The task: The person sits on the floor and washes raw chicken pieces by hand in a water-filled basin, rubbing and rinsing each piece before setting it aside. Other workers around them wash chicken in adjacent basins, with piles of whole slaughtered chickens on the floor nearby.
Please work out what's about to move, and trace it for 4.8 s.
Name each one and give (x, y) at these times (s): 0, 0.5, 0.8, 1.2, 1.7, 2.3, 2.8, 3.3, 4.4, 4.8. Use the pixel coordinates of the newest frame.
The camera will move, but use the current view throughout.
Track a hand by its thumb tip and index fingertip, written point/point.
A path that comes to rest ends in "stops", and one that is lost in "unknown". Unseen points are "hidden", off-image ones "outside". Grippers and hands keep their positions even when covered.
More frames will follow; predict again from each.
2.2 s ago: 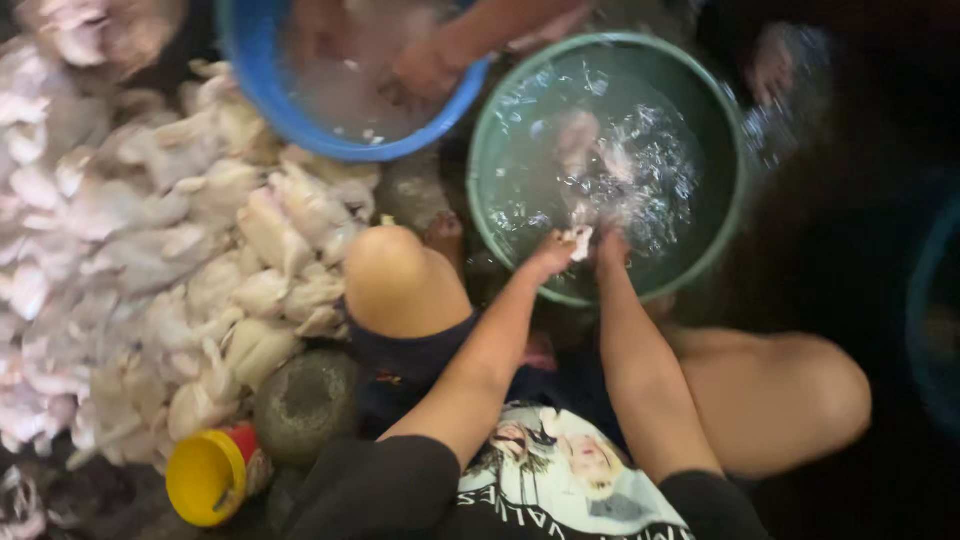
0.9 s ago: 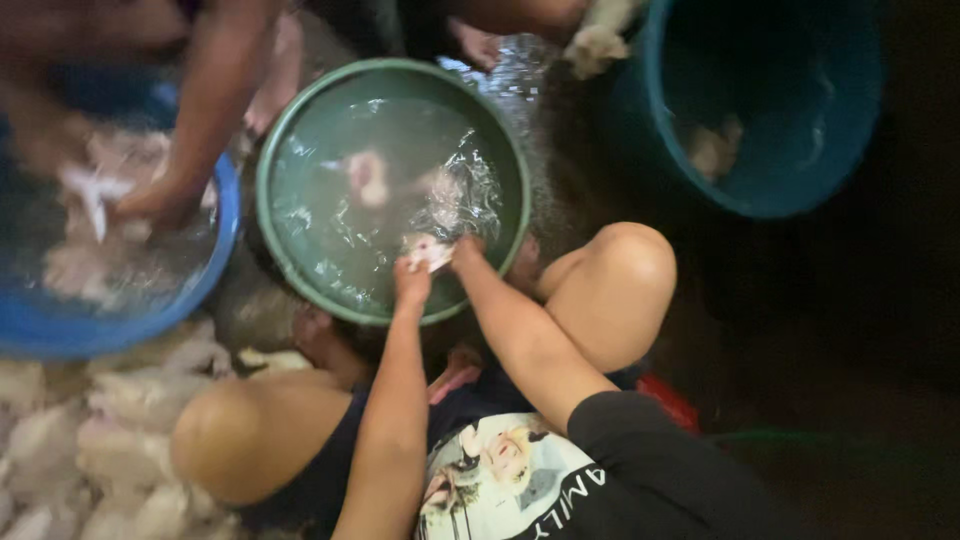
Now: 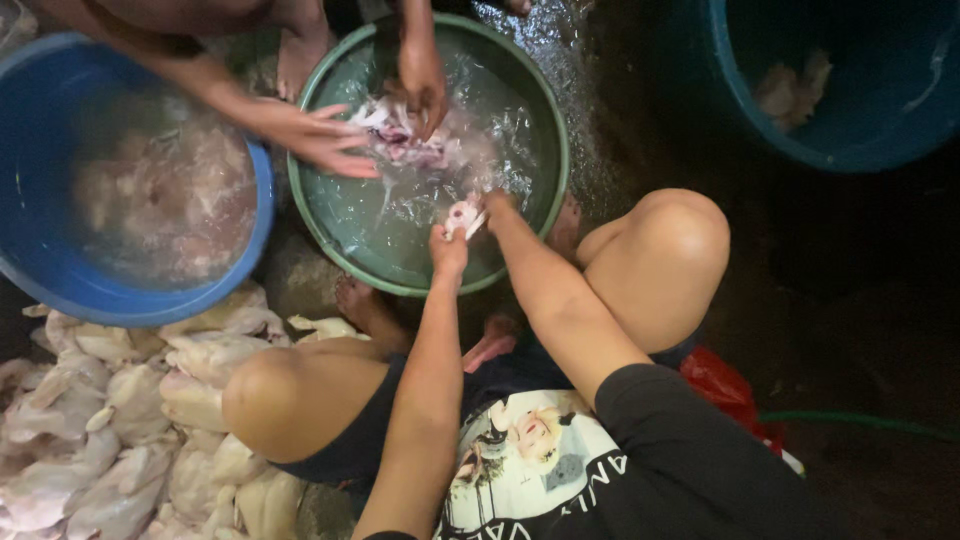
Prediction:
raw chicken piece: (462, 219) (438, 222) (431, 224) (439, 216) (454, 221) (469, 233) (490, 232) (464, 239) (543, 114) (695, 57)
left hand: (463, 212)/(457, 215) (444, 215)/(438, 216) (434, 217)/(422, 220) (445, 218)/(440, 216) (455, 206)/(453, 217) (480, 226)/(482, 229) (494, 229)/(496, 221) (470, 240)/(470, 210) (430, 224)/(428, 231) (433, 241)/(413, 233)
right hand: (477, 168)/(472, 164) (438, 177)/(427, 189) (477, 177)/(473, 176) (415, 197)/(418, 187) (452, 184)/(440, 190) (466, 196)/(472, 199) (535, 173)/(517, 192) (454, 186)/(456, 208) (553, 79)/(533, 86) (782, 12)/(806, 28)

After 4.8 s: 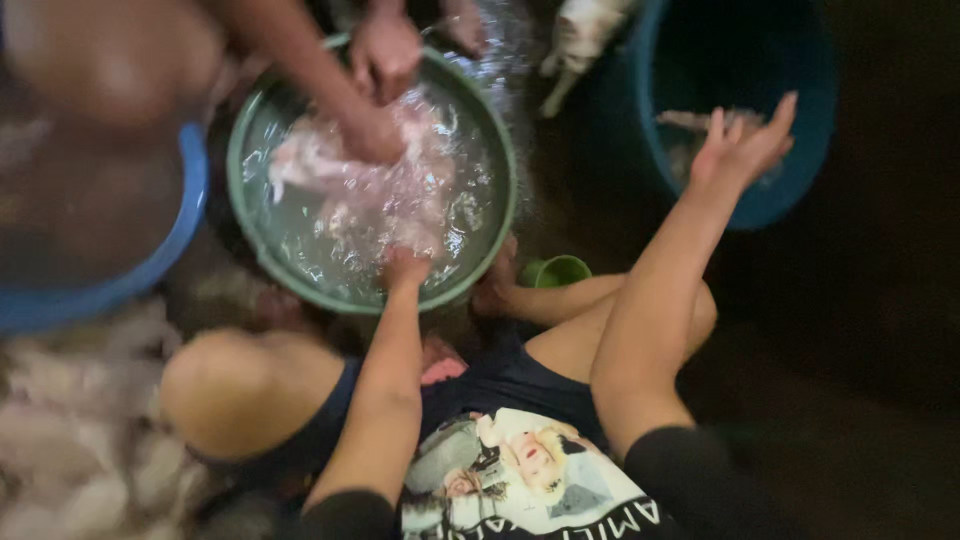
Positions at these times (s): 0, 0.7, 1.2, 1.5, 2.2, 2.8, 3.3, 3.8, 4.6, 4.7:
raw chicken piece with loose skin: hidden hidden (438, 244) (449, 250) (459, 254) (469, 239) (482, 244) (484, 239) (458, 225) (467, 220)
left hand: (432, 252)/(407, 241) (470, 252)/(473, 232) (414, 216)/(439, 237) (446, 236)/(427, 219) (473, 257)/(466, 258) (483, 239)/(478, 241) (489, 250)/(481, 263) (492, 243)/(485, 247) (452, 223)/(449, 231) (448, 227)/(435, 234)
right hand: (789, 99)/(787, 116) (475, 194)/(473, 188) (426, 248)/(425, 250) (443, 230)/(446, 242) (449, 210)/(450, 223) (468, 192)/(465, 206) (471, 189)/(472, 199) (498, 176)/(484, 203) (437, 232)/(440, 220) (446, 218)/(449, 210)

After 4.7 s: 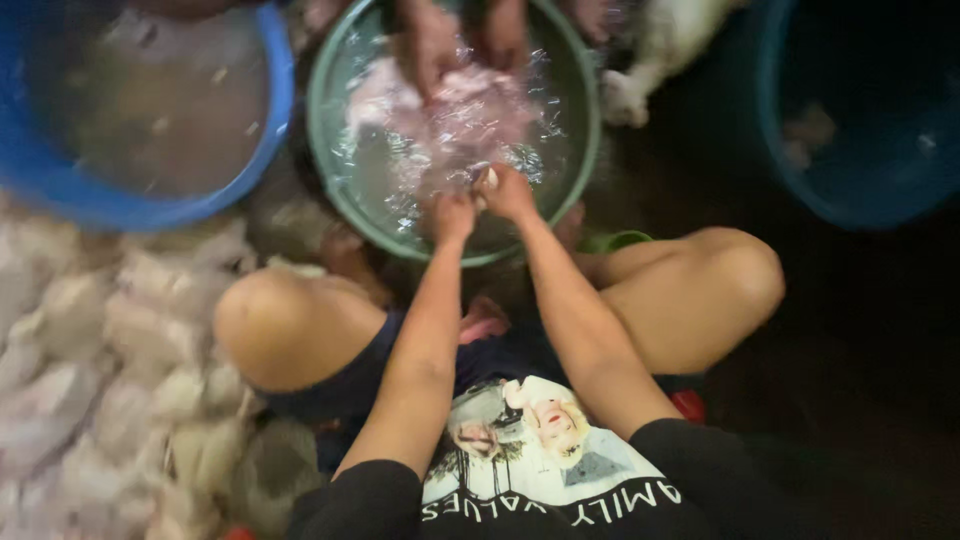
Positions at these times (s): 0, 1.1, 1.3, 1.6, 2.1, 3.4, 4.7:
raw chicken piece with loose skin: (486, 180) (467, 190) (483, 180) (518, 169) (485, 155) (521, 159) (539, 176)
left hand: (467, 184)/(455, 190) (466, 146)/(472, 173) (480, 150)/(465, 161) (495, 149)/(454, 136) (487, 120)/(485, 120) (534, 138)/(532, 129) (528, 132)/(537, 146)
right hand: (459, 174)/(465, 166) (465, 148)/(471, 134) (481, 165)/(473, 169) (530, 136)/(529, 147) (479, 152)/(466, 139) (529, 97)/(526, 143) (551, 127)/(536, 122)

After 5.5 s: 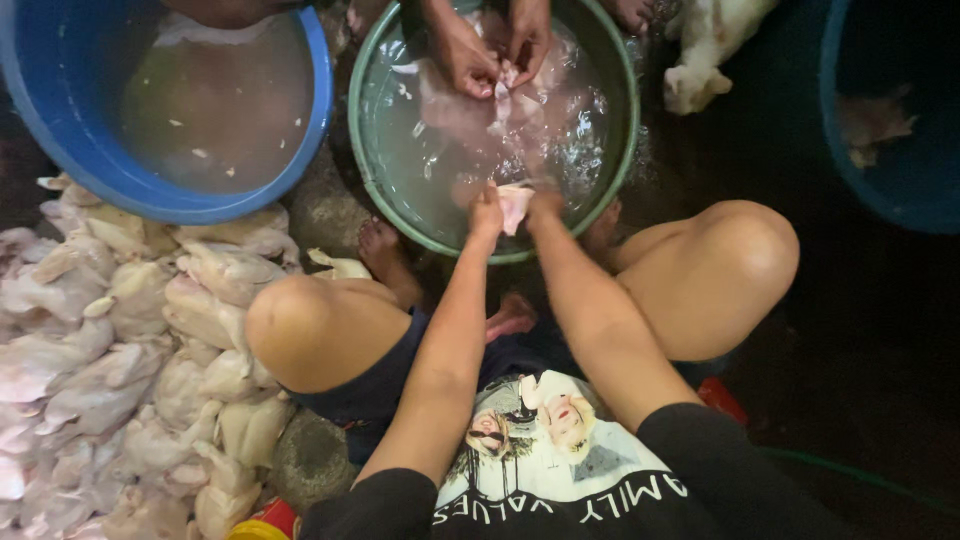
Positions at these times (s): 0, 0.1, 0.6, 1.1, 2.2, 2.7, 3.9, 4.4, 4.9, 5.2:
raw chicken piece with loose skin: (513, 206) (506, 203) (512, 211) (513, 197) (514, 214) (518, 212) (494, 194) (483, 185) (517, 192) (498, 190)
left hand: (492, 163)/(498, 178) (484, 165)/(501, 180) (522, 176)/(533, 178) (519, 183)/(529, 181) (513, 175)/(522, 186) (525, 178)/(533, 186) (478, 160)/(497, 163) (500, 174)/(492, 171) (508, 162)/(508, 161) (493, 167)/(496, 159)
right hand: (535, 150)/(530, 164) (550, 142)/(532, 154) (536, 136)/(524, 149) (497, 158)/(505, 166) (501, 164)/(490, 166) (506, 166)/(501, 162) (603, 140)/(589, 132) (469, 171)/(462, 184) (541, 137)/(527, 164) (506, 152)/(479, 180)

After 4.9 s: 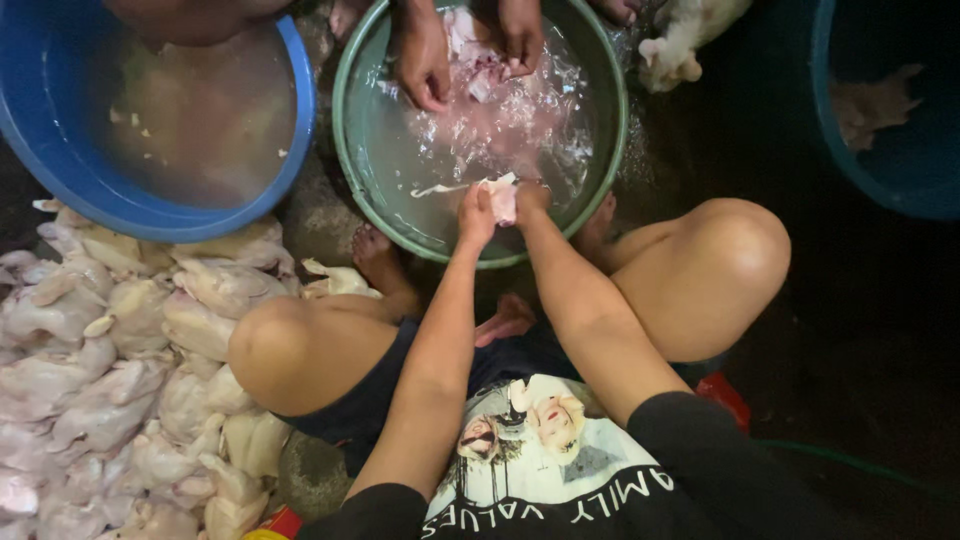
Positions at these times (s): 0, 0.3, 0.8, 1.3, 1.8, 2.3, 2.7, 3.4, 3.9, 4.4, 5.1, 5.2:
raw chicken piece with loose skin: (499, 198) (480, 197) (508, 203) (485, 190) (510, 208) (485, 198) (508, 213) (489, 196) (479, 190) (493, 194) (789, 58) (916, 77)
left hand: (488, 169)/(489, 168) (474, 175)/(477, 166) (496, 176)/(497, 176) (480, 177)/(480, 170) (504, 181)/(510, 180) (488, 180)/(490, 178) (494, 175)/(507, 181) (483, 159)/(463, 155) (475, 168)/(477, 175) (481, 162)/(485, 173) (455, 154)/(457, 159) (475, 155)/(469, 156)
right hand: (521, 142)/(509, 169) (486, 159)/(462, 188) (567, 134)/(545, 153) (477, 170)/(481, 179) (554, 132)/(543, 155) (467, 167)/(462, 180) (543, 146)/(550, 153) (478, 152)/(470, 187) (459, 169)/(461, 184) (504, 146)/(491, 160) (893, 74)/(819, 54) (952, 59)/outside

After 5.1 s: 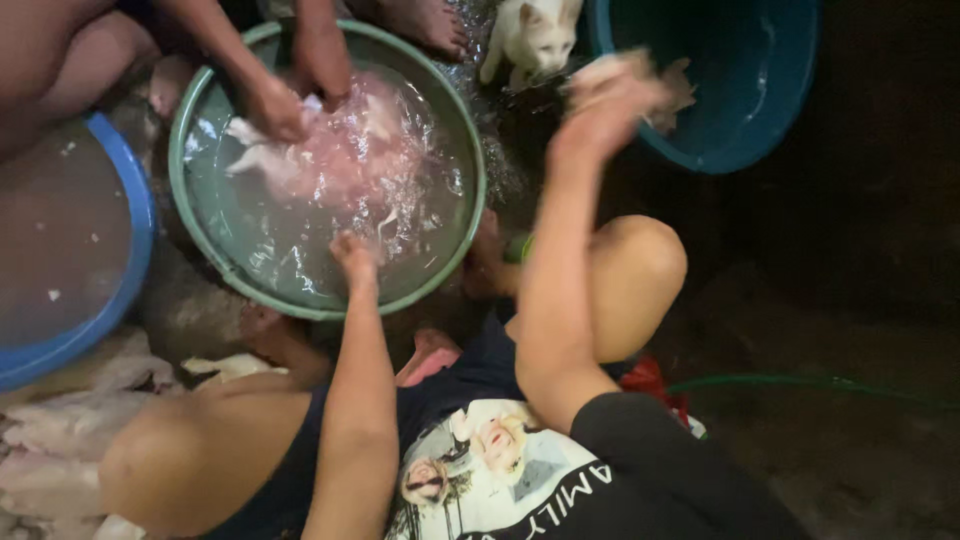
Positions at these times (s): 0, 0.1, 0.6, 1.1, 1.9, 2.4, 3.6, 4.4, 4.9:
raw chicken piece with loose skin: (607, 78) (699, 76) hidden hidden hidden hidden hidden hidden hidden
raw chicken piece: hidden hidden hidden hidden (378, 233) (390, 238) (400, 226) hidden hidden
left hand: (341, 212)/(344, 216) (361, 209)/(356, 211) (392, 223)/(389, 221) (355, 211)/(338, 206) (370, 224)/(366, 220) (382, 231)/(394, 240) (413, 217)/(413, 233) (384, 256)/(378, 253) (358, 227)/(384, 238)
right hand: (683, 79)/(628, 71) (717, 60)/(719, 40) (387, 155)/(391, 140) (353, 219)/(362, 220) (365, 218)/(364, 218) (360, 234)/(363, 227) (376, 185)/(369, 198) (522, 104)/(564, 90) (356, 232)/(358, 228)

